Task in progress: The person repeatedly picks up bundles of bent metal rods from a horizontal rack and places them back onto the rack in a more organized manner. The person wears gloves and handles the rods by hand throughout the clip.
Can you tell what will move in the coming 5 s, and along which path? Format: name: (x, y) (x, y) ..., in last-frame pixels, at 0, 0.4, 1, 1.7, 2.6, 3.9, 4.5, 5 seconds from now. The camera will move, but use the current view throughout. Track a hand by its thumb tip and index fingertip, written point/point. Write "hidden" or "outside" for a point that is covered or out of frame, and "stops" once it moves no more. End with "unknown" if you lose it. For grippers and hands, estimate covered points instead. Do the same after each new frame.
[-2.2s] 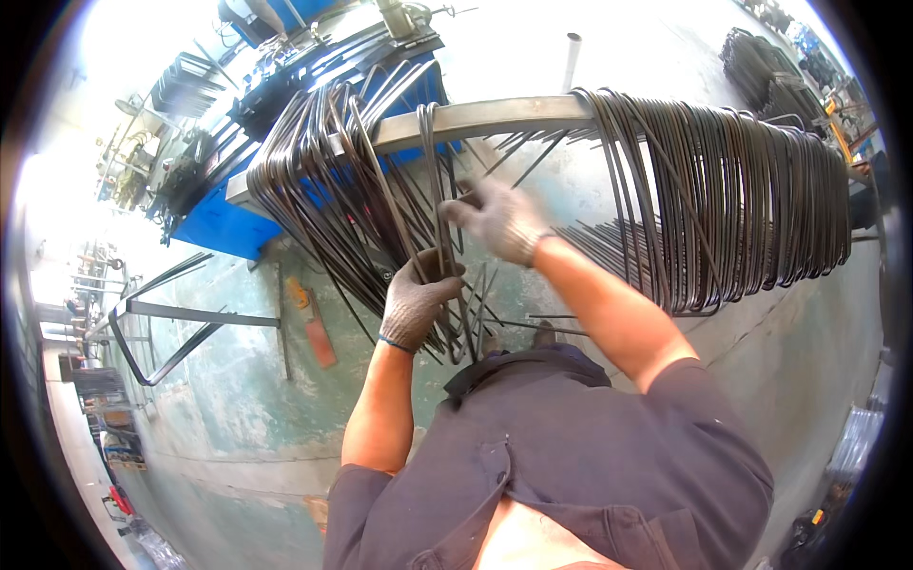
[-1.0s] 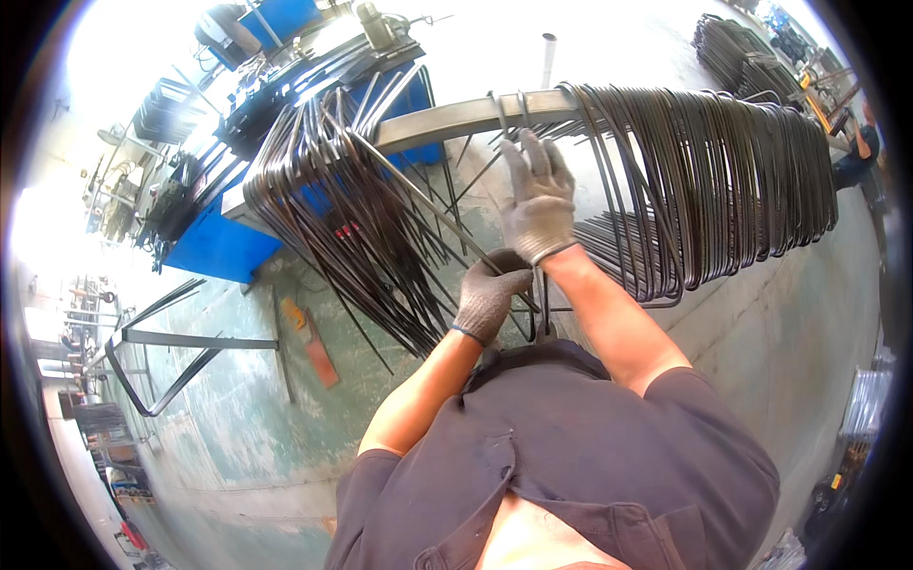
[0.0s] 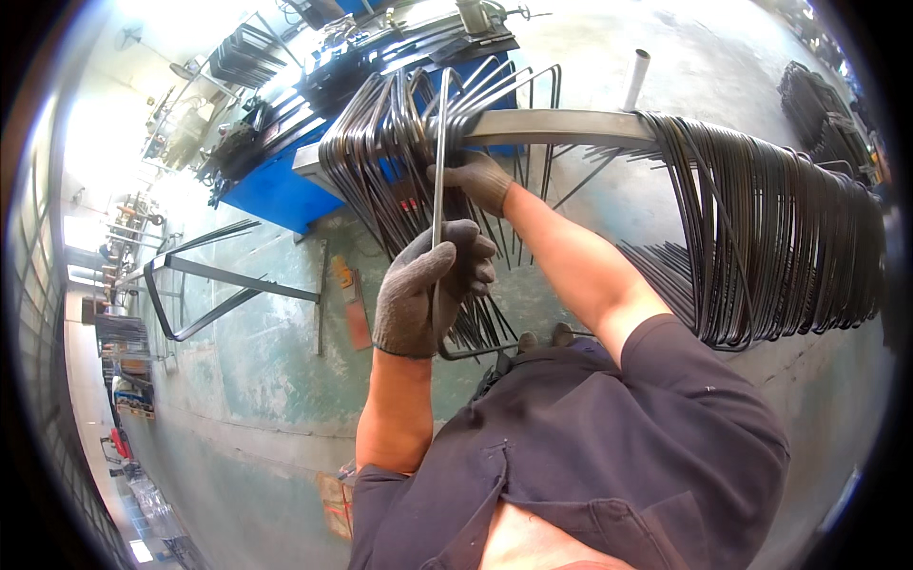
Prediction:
small bunch of bent metal rods: (464, 164) (518, 180) (543, 173) (600, 172) (593, 214) (628, 234) stops
pair of bent metal rods: (439, 207) (433, 181) (506, 135) (520, 137) (559, 183) (554, 220) (585, 219) (585, 214)
left hand: (440, 250)/(471, 231) (430, 216)/(474, 182) (523, 120)/(537, 123) (548, 164)/(546, 150) (520, 216)/(524, 194) (532, 323)/(544, 319) (559, 335)/(568, 331) (448, 175)/(443, 167)
right hand: (426, 175)/(424, 162) (489, 177)/(491, 166) (509, 247)/(503, 235) (567, 238)/(570, 235) (576, 344)/(573, 336) (545, 344)/(546, 343) (583, 326)/(570, 339) (562, 338)/(583, 305)

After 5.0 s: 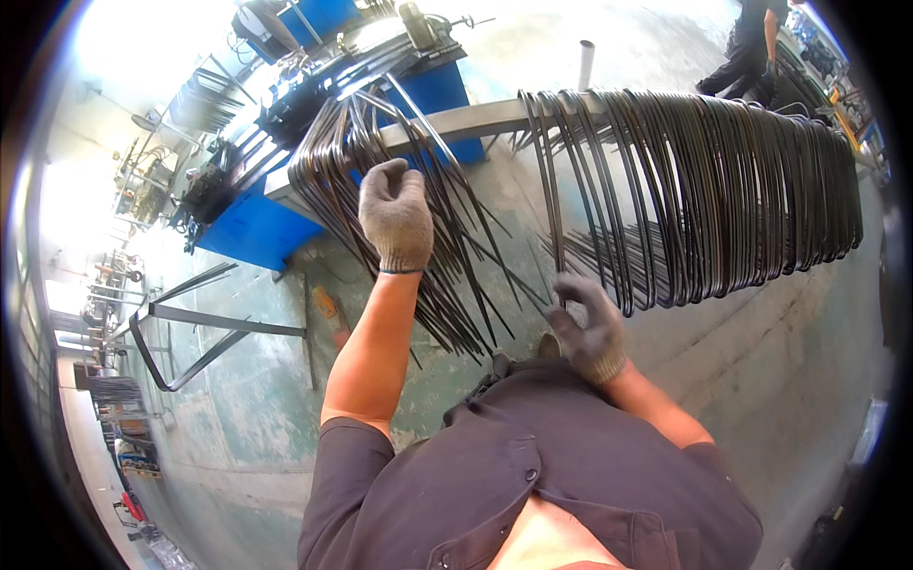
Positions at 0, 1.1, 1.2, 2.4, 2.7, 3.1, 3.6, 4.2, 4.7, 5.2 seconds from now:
large bundle of bent metal rods: (349, 199) (367, 203) (366, 202) (414, 233) (419, 230) (420, 228) (435, 228) stops
small bunch of bent metal rods: (599, 199) (599, 199) (599, 199) (599, 199) (599, 199) (599, 199) (599, 199) (599, 199) (620, 176) (617, 220)
pair of bent metal rods: (549, 192) (528, 202) (528, 202) (528, 202) (528, 202) (528, 202) (528, 202) (546, 213) (567, 225) (570, 228)
left hand: (413, 173)/(407, 167) (326, 169)/(314, 173) (324, 170)/(314, 173) (389, 290)/(394, 280) (342, 252)/(342, 247) (381, 275)/(382, 264) (381, 300)/(382, 295) (378, 286)/(380, 280) (371, 271)/(373, 266) (379, 267)/(384, 262)
right hand: (548, 313)/(562, 277) (366, 198)/(360, 184) (366, 197)/(360, 183) (476, 350)/(465, 319) (473, 324)/(472, 319) (475, 324)/(477, 307) (536, 249)/(562, 217) (520, 111)/(519, 104) (524, 124)/(539, 81) (546, 118)/(560, 103)

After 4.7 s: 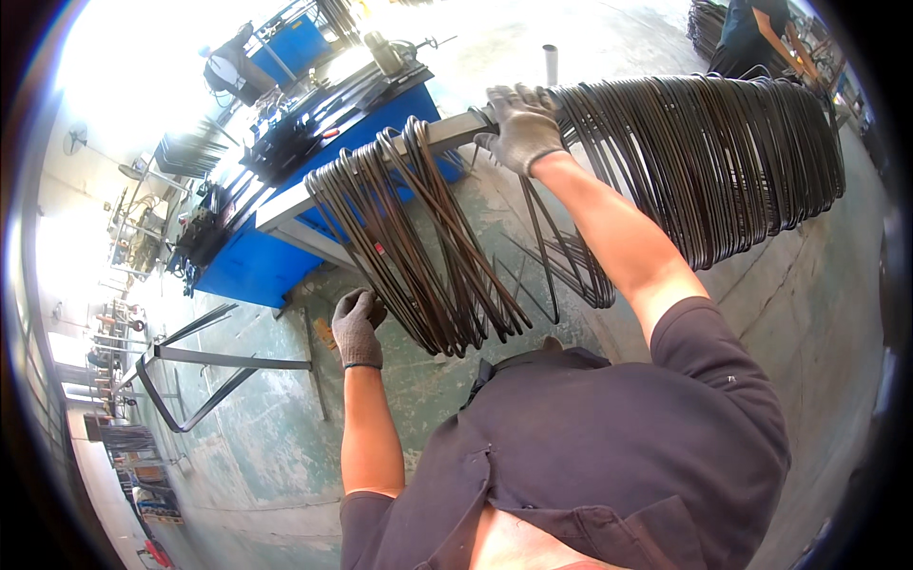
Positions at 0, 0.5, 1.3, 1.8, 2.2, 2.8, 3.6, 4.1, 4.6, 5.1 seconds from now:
large bundle of bent metal rods: (414, 242) (412, 245) (417, 242) (411, 244) (412, 247) (388, 239) (393, 254) (388, 249) (386, 241) (386, 241)
small bunch of bent metal rods: (578, 164) (585, 208) (583, 201) hidden hidden hidden hidden hidden hidden hidden
pair of bent metal rods: (539, 221) (542, 223) (536, 163) (528, 208) (556, 197) stops
small bunch of dark bent rods: hidden hidden hidden hidden (453, 230) (447, 220) (450, 221) (489, 210) (493, 221) (493, 206)
three bent metal rods: hidden hidden hidden hidden hidden hidden (422, 234) (419, 242) (452, 226) (457, 215)
left hand: (363, 293)/(365, 288) (370, 288)/(374, 282) (380, 307)/(383, 303) (378, 315)/(382, 311) (372, 313)/(372, 309) (472, 276)/(453, 270) (468, 317)/(459, 310) (454, 339)/(452, 334) (488, 282)/(475, 270) (504, 254)/(489, 246)
right hand: (488, 133)/(496, 91) (507, 124)/(519, 108) (438, 56)/(434, 42) (487, 99)/(498, 115) (485, 181)/(497, 176) (445, 210)/(431, 220) (427, 216)/(433, 227) (480, 149)/(463, 178) (477, 219)/(476, 233) (481, 203)/(481, 226)

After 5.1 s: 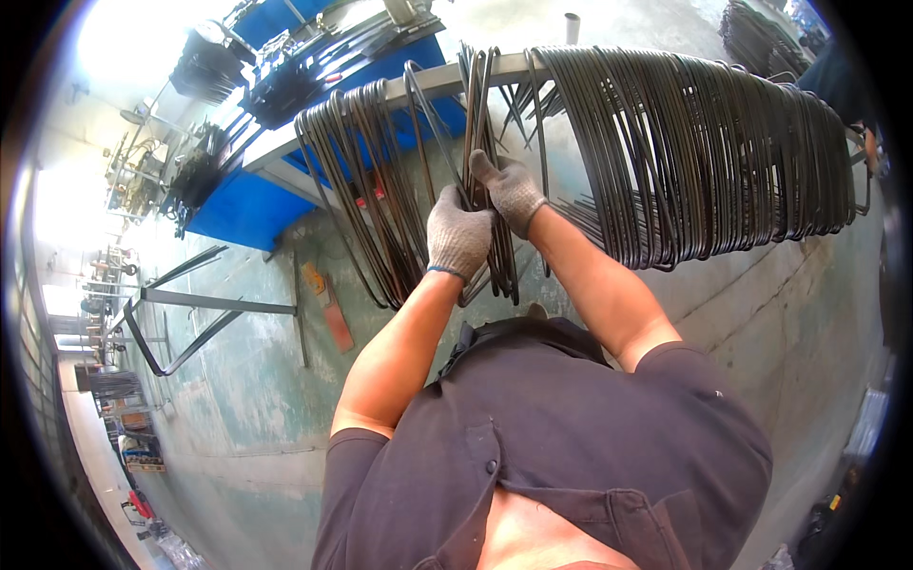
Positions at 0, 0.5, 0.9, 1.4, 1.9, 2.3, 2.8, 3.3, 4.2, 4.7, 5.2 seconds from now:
small bunch of dark bent rods: (482, 157) (499, 149) (503, 145) (514, 158) (530, 152) (548, 150) (548, 150) (548, 150) (548, 150) (548, 150) hidden
three bent metal rods: (445, 164) (453, 137) (459, 144) (449, 156) (479, 175) (467, 168) (405, 164) (468, 172) (485, 163) stops
left hand: (489, 209)/(475, 199) (462, 151)/(460, 153) (466, 180)/(459, 176) (470, 198)/(462, 191) (493, 247)/(490, 235) (489, 239)/(486, 227) (492, 257)/(480, 231) (414, 218)/(407, 204) (393, 244)/(399, 242) (401, 261)/(401, 249) (418, 274)/(419, 259)
right hand: (471, 154)/(470, 179) (487, 145)/(481, 168) (493, 151)/(492, 173) (504, 171)/(502, 185) (518, 155)/(528, 146) (463, 140)/(472, 138) (392, 121)/(390, 108) (463, 177)/(468, 164) (422, 256)/(447, 222) (433, 251)/(437, 238) (441, 272)/(446, 265)

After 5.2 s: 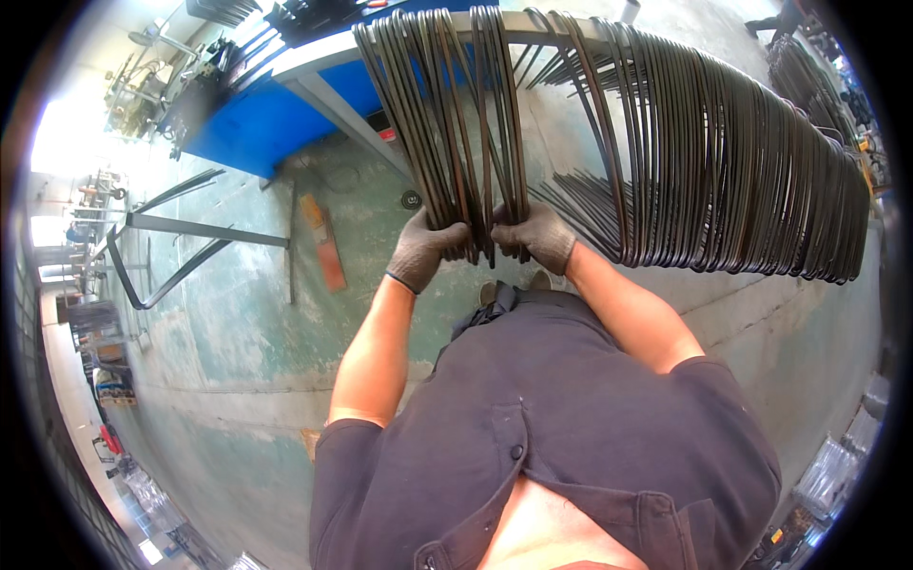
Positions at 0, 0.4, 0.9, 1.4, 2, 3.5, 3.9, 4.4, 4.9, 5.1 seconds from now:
large bundle of bent metal rods: (449, 128) (453, 132) (456, 133) (446, 132) (452, 130) (450, 125) (478, 121) (533, 111) (543, 135) (536, 126)
left hand: (463, 227)/(463, 211) (468, 223)/(466, 212) (473, 220)/(476, 207) (450, 227)/(448, 217) (455, 235)/(453, 220) (392, 136)/(395, 134) (423, 140)/(420, 137) (508, 149)/(505, 137) (504, 191)/(511, 186) (519, 208)/(525, 201)
right hand: (493, 231)/(497, 223) (489, 216)/(496, 209) (482, 223)/(484, 212) (494, 221)/(502, 209) (500, 230)/(508, 216) (500, 218)/(511, 204) (495, 218)/(501, 205) (543, 200)/(556, 192) (552, 222)/(566, 204) (536, 224)/(552, 202)

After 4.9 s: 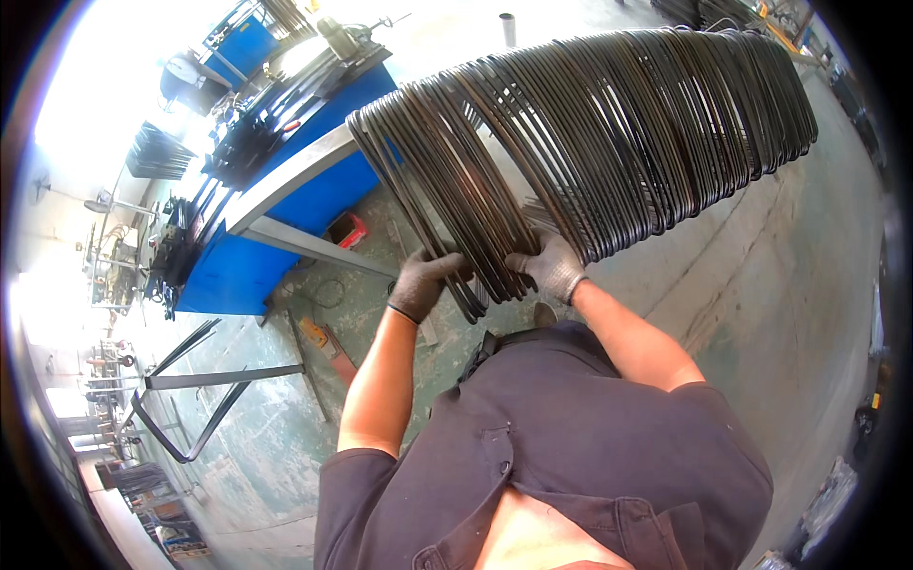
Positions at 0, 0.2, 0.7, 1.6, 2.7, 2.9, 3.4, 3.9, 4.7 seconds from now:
large bundle of bent metal rods: (449, 199) (441, 193) (441, 197) (442, 202) (441, 207) (439, 209) (435, 208) (431, 206) (440, 204)
left hand: (454, 255)/(459, 247) (473, 263)/(477, 254) (468, 281)/(469, 277) (456, 292)/(458, 286) (450, 292)/(449, 288) (452, 293)/(449, 291) (451, 293)/(448, 289) (449, 293)/(448, 289) (461, 287)/(460, 285)
right hand: (507, 261)/(515, 239) (493, 270)/(502, 243) (490, 279)/(492, 261) (520, 241)/(521, 233) (507, 278)/(496, 272) (506, 273)/(503, 270) (514, 242)/(519, 243) (483, 288)/(514, 259) (526, 273)/(525, 253)

